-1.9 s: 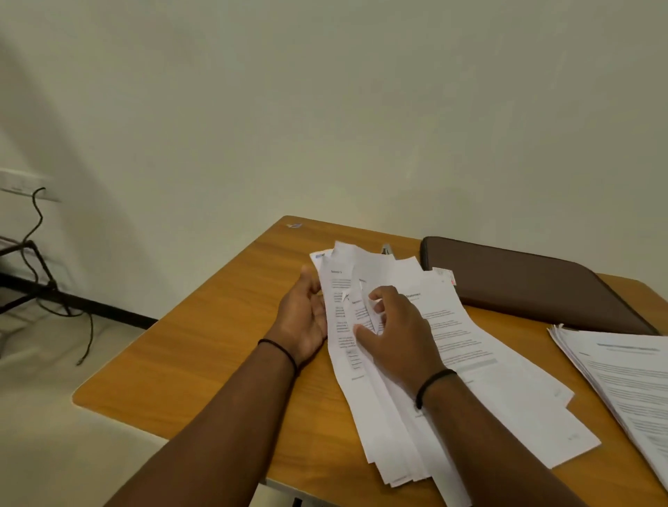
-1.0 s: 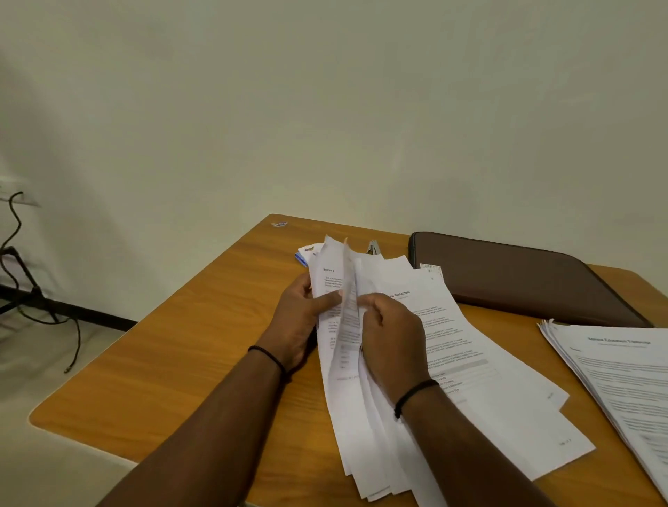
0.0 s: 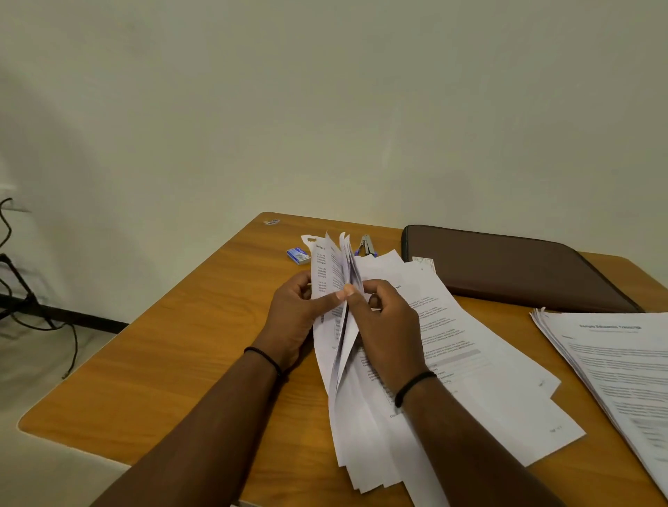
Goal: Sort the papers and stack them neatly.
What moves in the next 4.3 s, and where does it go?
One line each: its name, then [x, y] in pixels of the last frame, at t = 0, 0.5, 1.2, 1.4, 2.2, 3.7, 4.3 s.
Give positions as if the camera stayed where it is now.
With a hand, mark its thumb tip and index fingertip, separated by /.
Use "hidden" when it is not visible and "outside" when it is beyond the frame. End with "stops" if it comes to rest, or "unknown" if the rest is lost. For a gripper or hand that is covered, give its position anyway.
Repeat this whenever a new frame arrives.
stack of printed papers: [365, 364] [366, 362] [365, 363] [364, 364] [362, 365] [358, 374] [398, 436]
bundle of papers with title page: [461, 361] [463, 360] [465, 360] [464, 359] [465, 361] [477, 379] [499, 391]
printed sheet: hidden hidden hidden hidden [328, 342] [223, 201] [354, 286]
left hand: [344, 291]/[335, 270] [325, 287]/[328, 271] [320, 281]/[300, 252] [319, 267]/[330, 274] [314, 294]/[301, 310] [173, 109]/[164, 134] [280, 179]/[285, 178]
right hand: [348, 286]/[355, 285] [366, 289]/[364, 294] [365, 287]/[363, 295] [366, 284]/[362, 293] [365, 284]/[364, 302] [371, 313]/[371, 324] [482, 222]/[495, 253]

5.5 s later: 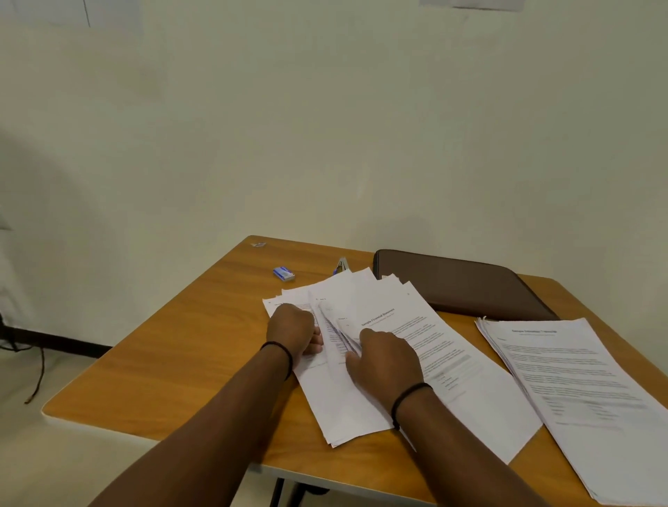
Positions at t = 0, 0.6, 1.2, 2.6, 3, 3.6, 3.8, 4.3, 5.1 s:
stack of printed papers: [339, 366] [341, 364] [335, 345] [285, 311] [293, 377] [294, 381] [300, 380] [306, 377] [305, 377]
left hand: [307, 319]/[318, 330] [291, 308]/[272, 308] [298, 315]/[296, 310] [223, 227]/[238, 222] [241, 302]/[264, 301] [205, 293]/[268, 292] [247, 300]/[277, 297] [265, 321]/[284, 308] [265, 316]/[284, 306]
right hand: [344, 345]/[359, 343] [357, 326]/[356, 306] [370, 321]/[369, 309] [338, 242]/[351, 233] [293, 320]/[307, 304] [259, 349]/[267, 356] [274, 340]/[287, 345] [261, 337]/[278, 334] [262, 324]/[283, 309]

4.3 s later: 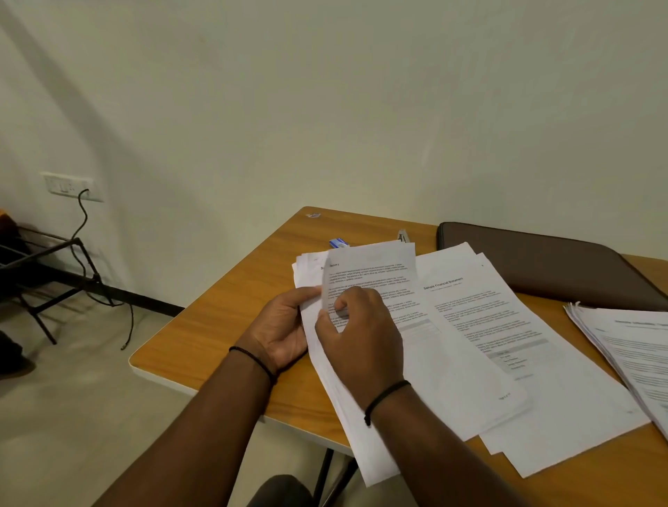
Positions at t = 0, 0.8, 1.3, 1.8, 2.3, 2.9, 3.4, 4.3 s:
stack of printed papers: [371, 355] [371, 356] [363, 357] [364, 357] [364, 357] [366, 368] [368, 368] [348, 383]
printed sheet: hidden hidden hidden hidden hidden hidden [359, 345] [211, 208]
left hand: [325, 293]/[344, 281] [326, 288]/[345, 279] [328, 293]/[339, 278] [329, 294]/[338, 279] [329, 296]/[335, 277] [320, 282]/[318, 300] [341, 290]/[336, 315] [82, 125]/[94, 134]
right hand: [321, 310]/[339, 307] [323, 296]/[344, 282] [349, 292]/[353, 299] [340, 295]/[352, 284] [351, 293]/[356, 301] [357, 295]/[362, 306] [373, 288]/[367, 306] [269, 164]/[278, 162]

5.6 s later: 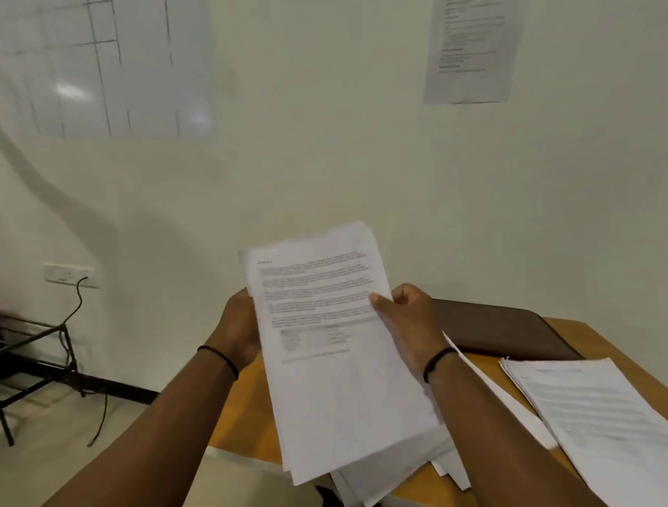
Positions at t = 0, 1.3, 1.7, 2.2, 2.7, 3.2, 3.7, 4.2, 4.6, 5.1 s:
stack of printed papers: [339, 350] [343, 439] [339, 434] [345, 430] [351, 420] [328, 370] [302, 328] [330, 382] [302, 401] [294, 404]
bundle of papers with title page: [491, 413] [465, 393] [459, 324] [409, 359] [454, 409] [453, 428] [461, 402] stops
printed sheet: [342, 350] [407, 428] [401, 425] hidden hidden hidden hidden hidden hidden hidden
printed sheet: hidden hidden hidden hidden hidden hidden [300, 325] [324, 379] [339, 366] [356, 382]
left hand: [281, 289]/[281, 297] [360, 383]/[358, 373] [358, 384]/[356, 373] [353, 351]/[359, 345] [321, 368]/[306, 376] [308, 340]/[309, 330] [260, 296]/[268, 282] [280, 344]/[288, 336] [274, 346]/[282, 339] [264, 346]/[268, 342]
right hand: [367, 295]/[397, 305] [446, 364]/[472, 373] [483, 300]/[489, 308] [426, 314]/[421, 309] [463, 381]/[471, 383] [471, 372]/[485, 353] [337, 293]/[350, 307] [361, 339]/[375, 344] [369, 331]/[373, 347] [379, 355]/[383, 362]

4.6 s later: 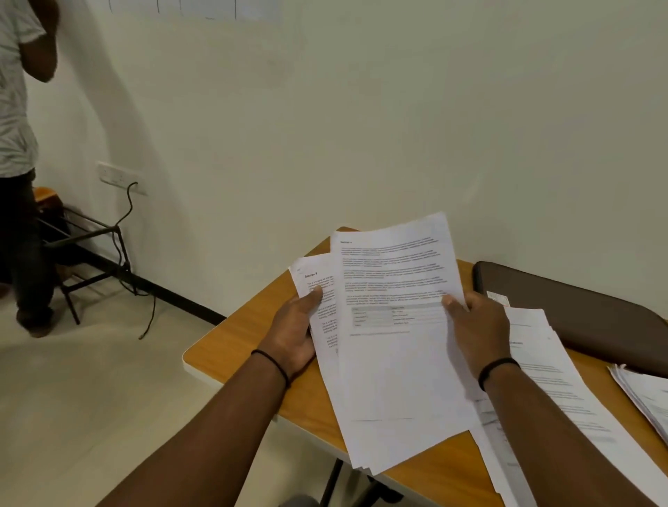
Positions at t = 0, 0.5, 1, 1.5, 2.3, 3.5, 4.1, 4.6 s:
stack of printed papers: [350, 361] [341, 364] [364, 376] [367, 381] [368, 384] [367, 382] [379, 382] [390, 406]
printed sheet: [405, 335] [424, 357] [460, 376] [495, 389] stops
printed sheet: hidden hidden hidden hidden hidden [352, 354] [361, 371] [341, 323]
left hand: [325, 294]/[334, 286] [315, 292]/[318, 287] [337, 300]/[340, 293] [326, 291]/[340, 290] [366, 308]/[367, 294] [338, 309]/[331, 289] [345, 301]/[344, 310] [298, 248]/[298, 272]
right hand: [446, 296]/[449, 318] [453, 327]/[458, 337] [465, 327]/[496, 300] [379, 315]/[400, 288] [371, 312]/[384, 323] [385, 316]/[390, 332] [395, 310]/[397, 336] [375, 305]/[399, 323]

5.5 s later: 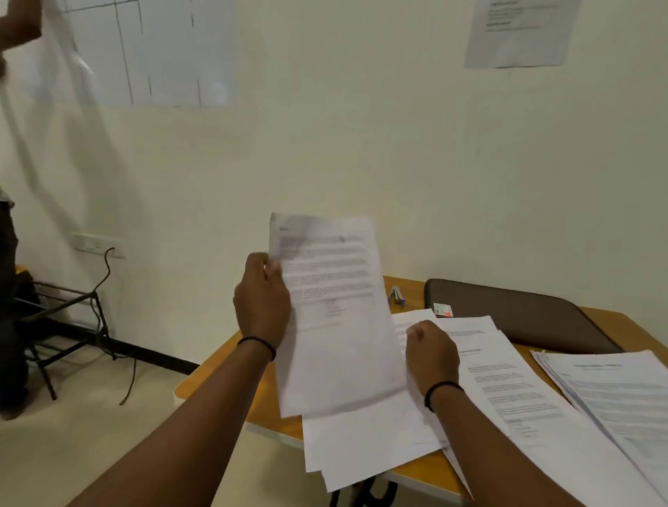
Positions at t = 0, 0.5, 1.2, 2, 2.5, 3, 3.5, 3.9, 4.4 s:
stack of printed papers: [371, 434] [368, 403] [374, 410] [339, 402] stops
printed sheet: [334, 314] [353, 377] [381, 258] [413, 386] [428, 387] stops
printed sheet: hidden hidden hidden hidden hidden hidden [322, 368] [325, 354] [291, 261]
left hand: [269, 262]/[273, 266] [297, 329]/[298, 332] [302, 323]/[306, 327] [290, 339]/[285, 351] [290, 344]/[293, 352] [300, 315]/[316, 341] [311, 346]/[303, 339] [315, 345]/[305, 348] [267, 229]/[255, 241]
right hand: [418, 327]/[410, 338] [429, 355]/[464, 350] [433, 254]/[429, 257] [451, 358]/[452, 336] [320, 363]/[337, 372] [304, 365]/[329, 371] [337, 365]/[339, 379] [334, 365]/[341, 380] [313, 370]/[332, 383]

